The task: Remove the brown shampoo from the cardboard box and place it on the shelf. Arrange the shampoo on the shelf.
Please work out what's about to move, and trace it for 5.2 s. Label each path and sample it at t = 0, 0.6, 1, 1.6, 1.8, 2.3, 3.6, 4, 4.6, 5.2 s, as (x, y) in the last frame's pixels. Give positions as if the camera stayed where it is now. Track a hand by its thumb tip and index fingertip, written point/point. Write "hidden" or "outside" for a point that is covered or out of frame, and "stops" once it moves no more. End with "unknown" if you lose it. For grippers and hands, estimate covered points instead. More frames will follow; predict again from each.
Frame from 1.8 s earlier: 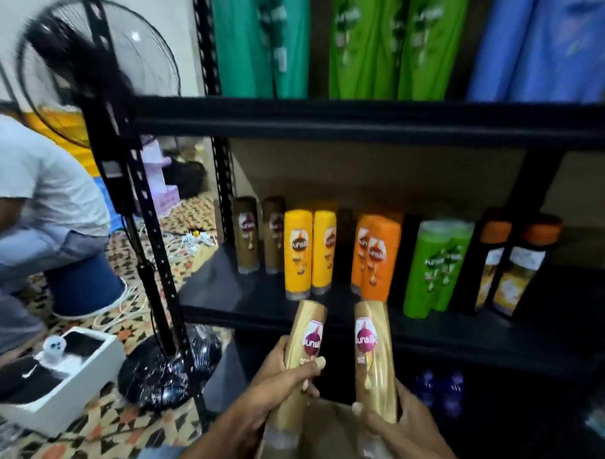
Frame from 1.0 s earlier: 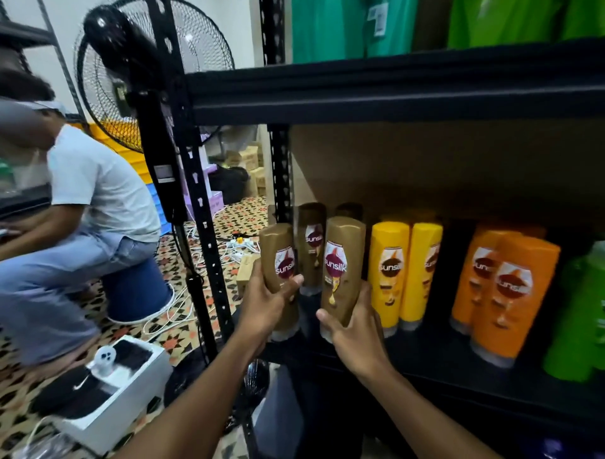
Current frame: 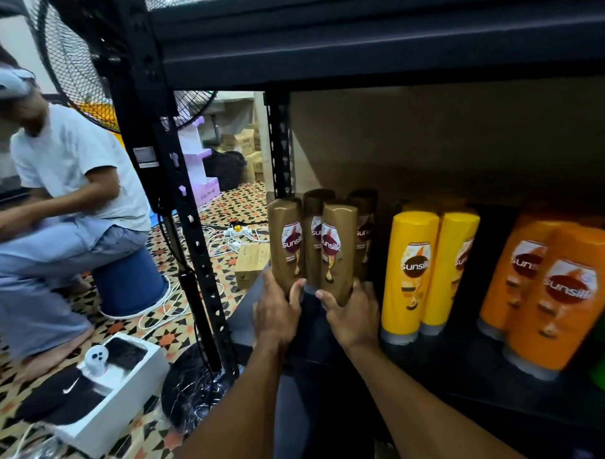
brown Sunsilk bottle: (287, 251) (288, 249) (288, 250) (289, 249) (288, 251) (293, 265) stops
left hand: (302, 278)/(278, 269) (303, 284)/(280, 271) (304, 286)/(282, 270) (304, 286)/(284, 272) (306, 294)/(280, 272) (342, 368)/(310, 323) outside outside outside outside/(593, 358)
right hand: (319, 287)/(345, 279) (322, 287)/(348, 273) (325, 290)/(350, 273) (327, 290)/(354, 269) (325, 308)/(362, 275) (419, 428)/(419, 358) outside outside outside outside

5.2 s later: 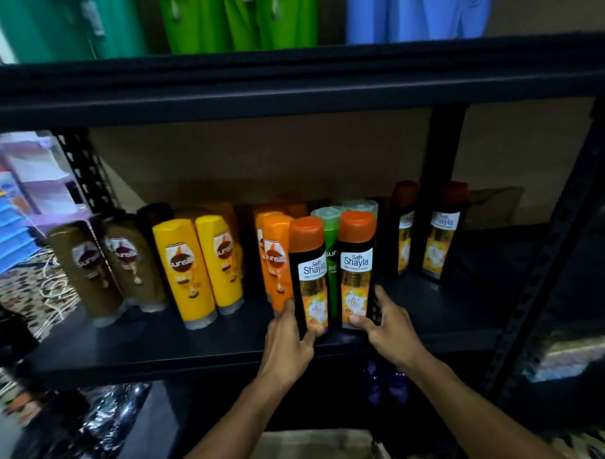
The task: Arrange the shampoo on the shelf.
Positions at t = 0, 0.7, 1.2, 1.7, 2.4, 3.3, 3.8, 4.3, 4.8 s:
black Shayla bottle with orange cap: (356, 271) (348, 264) stops
left hand: (322, 325)/(307, 300) (325, 318)/(300, 289) (371, 352)/(369, 336) (410, 268)/(378, 250) (410, 262)/(380, 245) (410, 260)/(387, 244) stops
right hand: (350, 317)/(358, 288) (341, 310)/(356, 284) (410, 309)/(418, 287) (425, 267)/(457, 253) (428, 261)/(451, 248) (425, 263)/(444, 246) stops

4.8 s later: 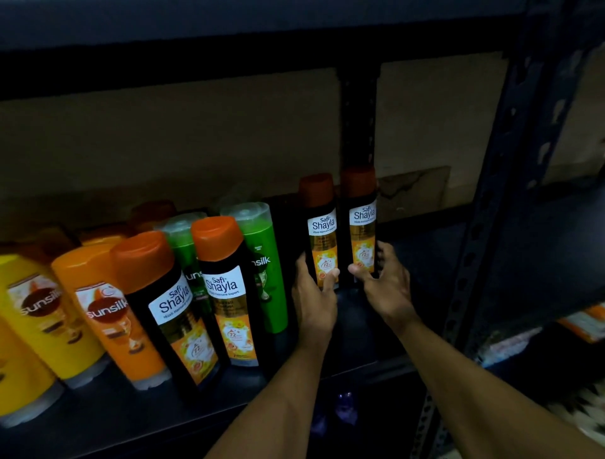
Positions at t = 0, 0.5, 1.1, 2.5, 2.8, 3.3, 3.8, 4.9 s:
black Shayla bottle with orange cap: (171, 312) (171, 312) (171, 312) (175, 312) (175, 319) (202, 314) (313, 276) (332, 255)
black Shayla bottle with orange cap: (229, 293) (229, 293) (229, 293) (237, 293) (260, 299) (311, 287) (381, 249) (375, 239)
black Shayla bottle with orange cap: (320, 233) (321, 233) (321, 231) (314, 185) stops
left hand: (334, 269)/(308, 249) (333, 270)/(308, 251) (333, 269)/(309, 251) (200, 368)/(156, 341) (194, 377)/(155, 337) (219, 373)/(199, 336) (323, 329)/(305, 297) (339, 302)/(315, 276)
right hand: (352, 266)/(366, 244) (354, 265)/(368, 243) (354, 265)/(369, 243) (224, 345)/(258, 317) (244, 358)/(279, 320) (288, 344)/(334, 307) (360, 297)/(389, 281) (365, 288)/(386, 262)

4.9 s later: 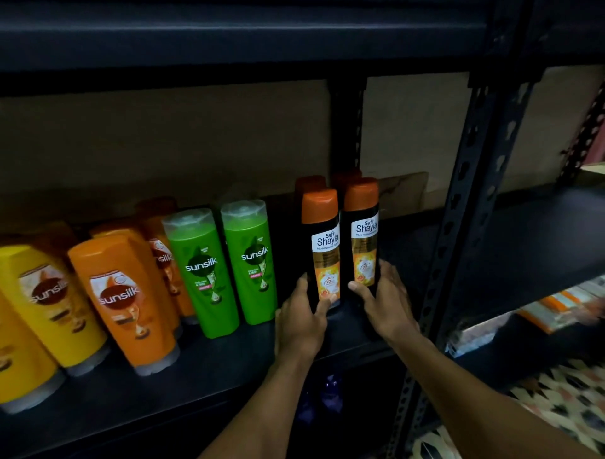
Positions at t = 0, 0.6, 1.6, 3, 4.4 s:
black Shayla bottle with orange cap: (323, 251) (326, 250) (325, 249) (324, 249) (320, 212)
black Shayla bottle with orange cap: (362, 237) (362, 236) (362, 235) (361, 237) (361, 194)
left hand: (329, 294)/(307, 270) (333, 291)/(313, 273) (330, 292)/(311, 271) (329, 291)/(309, 272) (232, 322)/(188, 299)
right hand: (353, 281)/(371, 257) (354, 279)/(378, 253) (360, 274)/(378, 254) (377, 268)/(374, 256) (235, 315)/(276, 272)

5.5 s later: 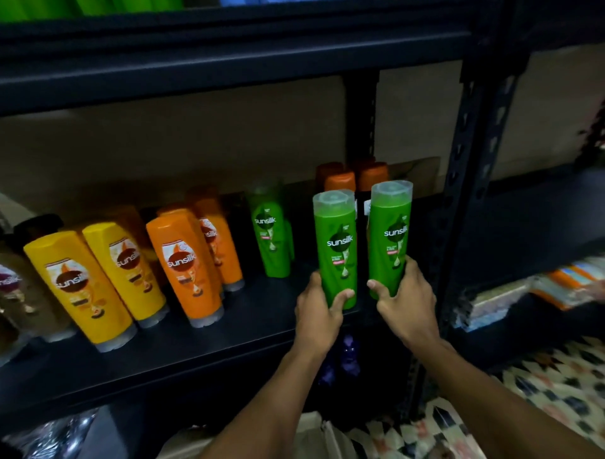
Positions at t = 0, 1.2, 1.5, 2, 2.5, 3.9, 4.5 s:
green Sunsilk bottle: (337, 249) (352, 244) stops
green Sunsilk bottle: (271, 232) (271, 232) (271, 232) (273, 230) (251, 237) stops
green Sunsilk bottle: hidden hidden hidden hidden (282, 218) (296, 221) (298, 223)
left hand: (352, 289)/(331, 276) (265, 298)/(248, 275) (273, 264)/(248, 241) (277, 266)/(262, 255) (263, 269)/(243, 258) (263, 267)/(249, 253) (262, 266)/(242, 251)
right hand: (370, 283)/(397, 260) (299, 305)/(293, 270) (295, 278)/(301, 246) (298, 255)/(303, 232) (268, 252)/(288, 236) (282, 253)/(308, 238) (282, 256)/(311, 237)

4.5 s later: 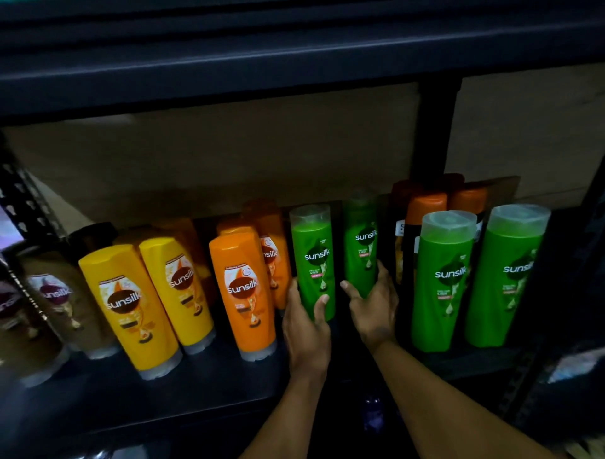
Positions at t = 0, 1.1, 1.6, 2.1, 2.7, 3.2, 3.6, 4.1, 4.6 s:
green Sunsilk bottle: (314, 263) (318, 252) (318, 249) (319, 249) (320, 248) (320, 249) (322, 249) stops
left hand: (323, 295)/(300, 275) (325, 289)/(305, 270) (318, 299)/(297, 274) (316, 291)/(301, 271) (317, 289)/(306, 271) (317, 289)/(307, 273) (316, 290)/(307, 273) (320, 329)/(301, 299) (362, 352)/(341, 317)
right hand: (341, 283)/(374, 263) (347, 284)/(371, 263) (347, 284)/(370, 264) (346, 283)/(371, 264) (346, 283)/(371, 264) (346, 283)/(371, 262) (347, 282)/(372, 261) (356, 317)/(379, 285) (479, 364)/(491, 326)

